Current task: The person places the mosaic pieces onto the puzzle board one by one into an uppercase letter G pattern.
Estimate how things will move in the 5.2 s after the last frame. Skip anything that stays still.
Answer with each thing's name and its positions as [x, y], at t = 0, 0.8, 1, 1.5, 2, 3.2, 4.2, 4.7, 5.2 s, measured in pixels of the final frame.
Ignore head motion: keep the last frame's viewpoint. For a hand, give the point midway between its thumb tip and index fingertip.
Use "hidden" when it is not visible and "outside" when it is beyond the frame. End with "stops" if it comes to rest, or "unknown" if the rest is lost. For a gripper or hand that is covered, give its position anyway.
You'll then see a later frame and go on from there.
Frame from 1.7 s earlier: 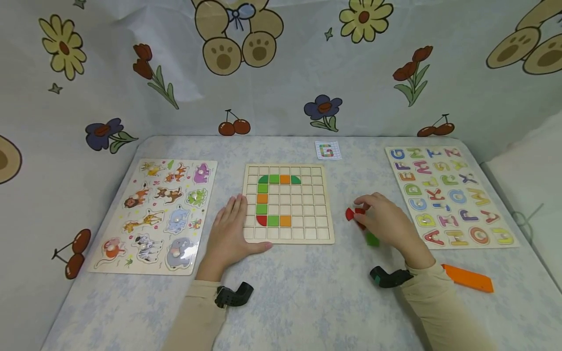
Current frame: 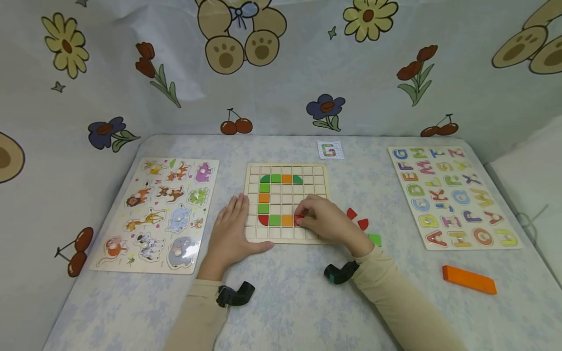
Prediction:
green square mosaic piece: [375, 240] [375, 239] [375, 239] [374, 239] [362, 235] [298, 209] stops
red quarter-circle mosaic piece: [364, 224] [364, 224] [364, 224] [364, 224] [364, 224] [364, 224] [363, 223] [356, 215] [305, 199]
right hand: [300, 221] [322, 230] [349, 234] [378, 242] [367, 237] [302, 211] [369, 227] [359, 218] [308, 201]

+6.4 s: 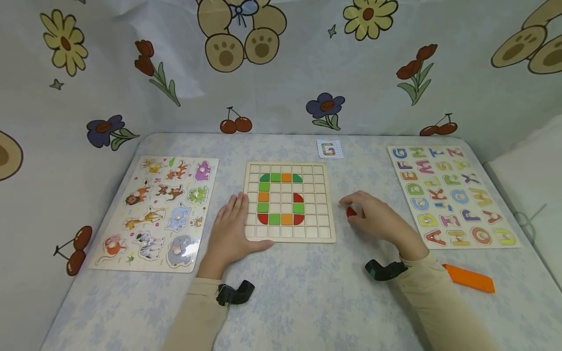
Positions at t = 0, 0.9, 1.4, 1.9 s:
red quarter-circle mosaic piece: [350, 212] [342, 207] [292, 198] [286, 197]
right hand: [349, 210] [344, 209] [295, 199] [288, 198]

